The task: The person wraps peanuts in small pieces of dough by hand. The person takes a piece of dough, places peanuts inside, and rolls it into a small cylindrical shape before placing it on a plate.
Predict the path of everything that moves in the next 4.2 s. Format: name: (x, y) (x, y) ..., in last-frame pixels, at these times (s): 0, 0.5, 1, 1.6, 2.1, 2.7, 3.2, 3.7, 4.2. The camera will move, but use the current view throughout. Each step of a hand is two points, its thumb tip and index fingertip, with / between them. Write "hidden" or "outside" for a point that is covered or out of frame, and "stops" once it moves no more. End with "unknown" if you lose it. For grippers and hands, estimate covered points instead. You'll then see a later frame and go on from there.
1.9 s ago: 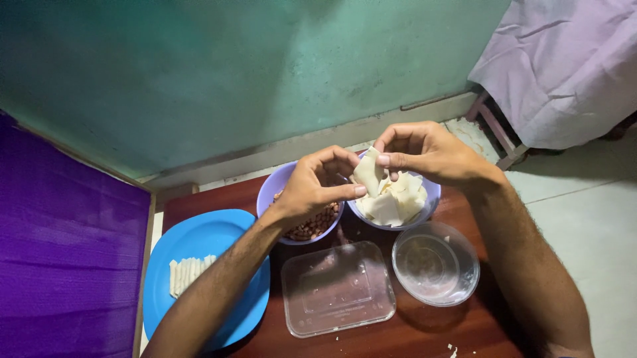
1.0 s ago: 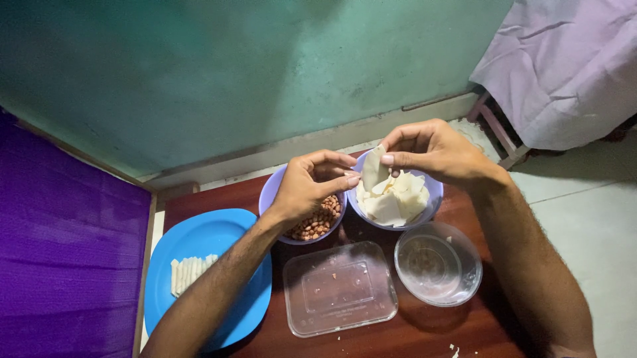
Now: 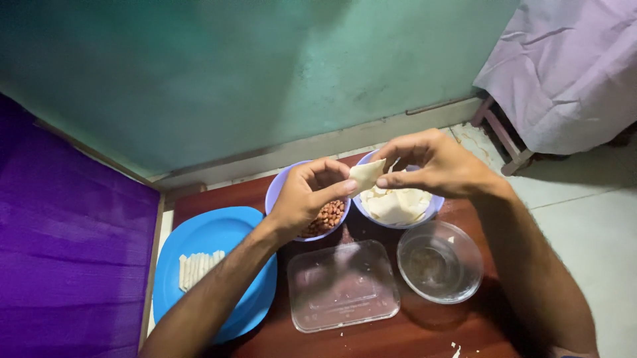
small square dough sheet: (365, 175) (326, 253) (329, 283) (323, 287) (325, 286) (326, 274) (327, 286) (328, 289) (331, 276)
left hand: (355, 185)/(352, 175) (326, 264)/(323, 254) (318, 306)/(322, 299) (328, 314)/(327, 299) (327, 311)/(328, 295) (326, 296)/(326, 282) (322, 294)/(322, 284) (327, 294)/(322, 289) (324, 278)/(322, 282)
right hand: (375, 188)/(365, 169) (340, 264)/(332, 259) (346, 295)/(336, 288) (336, 308)/(334, 294) (344, 322)/(328, 290) (351, 299)/(338, 283) (339, 291)/(333, 279) (332, 305)/(331, 293) (340, 291)/(338, 282)

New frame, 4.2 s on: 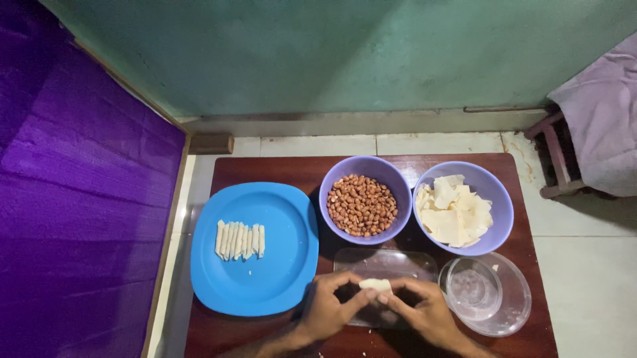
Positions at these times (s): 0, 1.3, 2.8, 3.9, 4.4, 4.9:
small square dough sheet: (375, 285) (372, 292) (370, 294) (378, 302) stops
left hand: (374, 291)/(367, 291) (368, 294)/(371, 294) (378, 312)/(366, 295) (371, 302)/(370, 303) stops
right hand: (380, 299)/(378, 289) (377, 306)/(376, 270) (380, 303)/(380, 293) (386, 304)/(380, 306) (379, 312)/(377, 287) (381, 309)/(379, 298)

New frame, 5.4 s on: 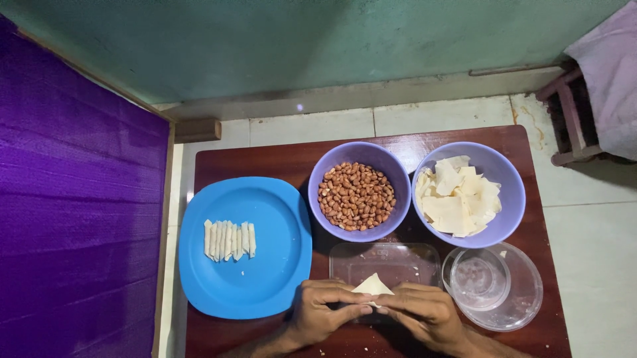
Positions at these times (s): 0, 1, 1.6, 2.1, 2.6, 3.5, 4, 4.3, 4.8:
small square dough sheet: (373, 288) (382, 303) (376, 288) (371, 288) (370, 305) (375, 308) (371, 300) (377, 308) (377, 305)
left hand: (371, 308)/(370, 298) (369, 350)/(380, 288) (371, 323)/(373, 282) (362, 296)/(369, 290) (366, 306)/(367, 303) (369, 309)/(363, 295) (369, 307)/(363, 286) (362, 308)/(365, 290) (369, 310)/(364, 302)
right hand: (382, 312)/(373, 298) (378, 338)/(367, 309) (378, 311)/(376, 306) (389, 297)/(381, 295) (383, 311)/(379, 303) (382, 314)/(374, 303) (381, 309)/(376, 295) stops

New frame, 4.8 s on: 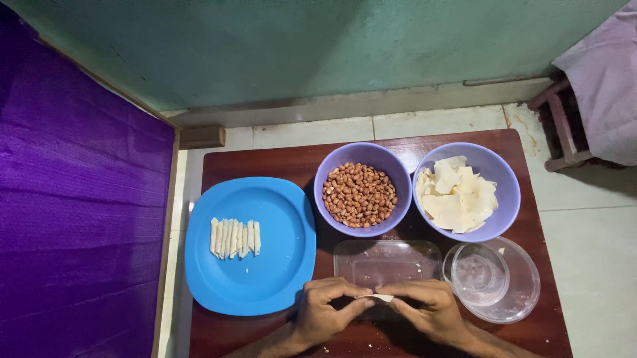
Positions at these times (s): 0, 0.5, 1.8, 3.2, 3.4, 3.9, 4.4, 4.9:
small square dough sheet: (380, 297) (391, 285) (384, 276) stops
left hand: (373, 301)/(368, 293) (374, 308)/(359, 283) (387, 334)/(376, 303) (345, 218)/(340, 181) (350, 216)/(347, 172) (345, 193)/(348, 167) (341, 192)/(349, 176) (335, 195)/(343, 175)
right hand: (387, 302)/(380, 289) (403, 310)/(404, 293) (422, 296)/(404, 279) (369, 210)/(372, 197) (347, 213)/(351, 181) (370, 193)/(364, 180) (376, 187)/(372, 187) (367, 214)/(363, 204)

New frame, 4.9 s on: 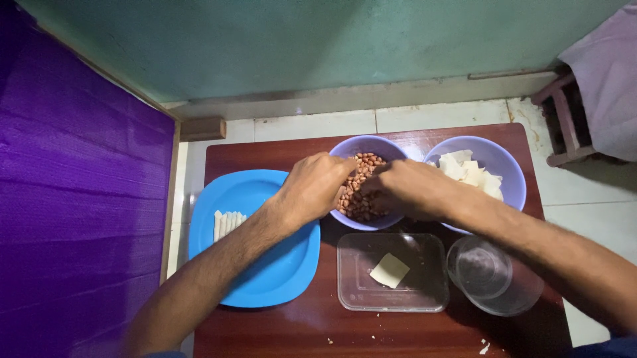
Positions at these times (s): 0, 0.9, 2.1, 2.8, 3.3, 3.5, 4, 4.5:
pinch of peanuts: hidden hidden hidden hidden hidden (410, 167) (472, 182) (486, 254)
left hand: (341, 189)/(349, 169) (352, 203)/(354, 187) (353, 205)/(361, 161) (362, 188)/(377, 141) (360, 190)/(374, 160) (376, 217)/(394, 165) (371, 195)/(381, 181) (405, 259)/(386, 258)
right hand: (374, 208)/(370, 198) (383, 172)/(372, 161) (400, 175)/(389, 169) (370, 164)/(368, 165) (403, 169)/(394, 166) (418, 173)/(403, 166) (469, 190)/(458, 172) (488, 262)/(480, 241)

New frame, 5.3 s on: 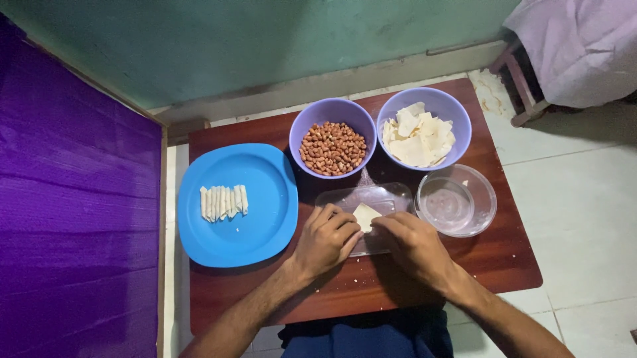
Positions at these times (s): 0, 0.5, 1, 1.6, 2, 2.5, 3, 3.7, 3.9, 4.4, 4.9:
right hand: (385, 233)/(377, 223) (376, 237)/(365, 230) (373, 236)/(368, 232) (374, 233)/(371, 231) (373, 233)/(371, 231) (374, 234)/(371, 229) (373, 230)/(370, 226) stops

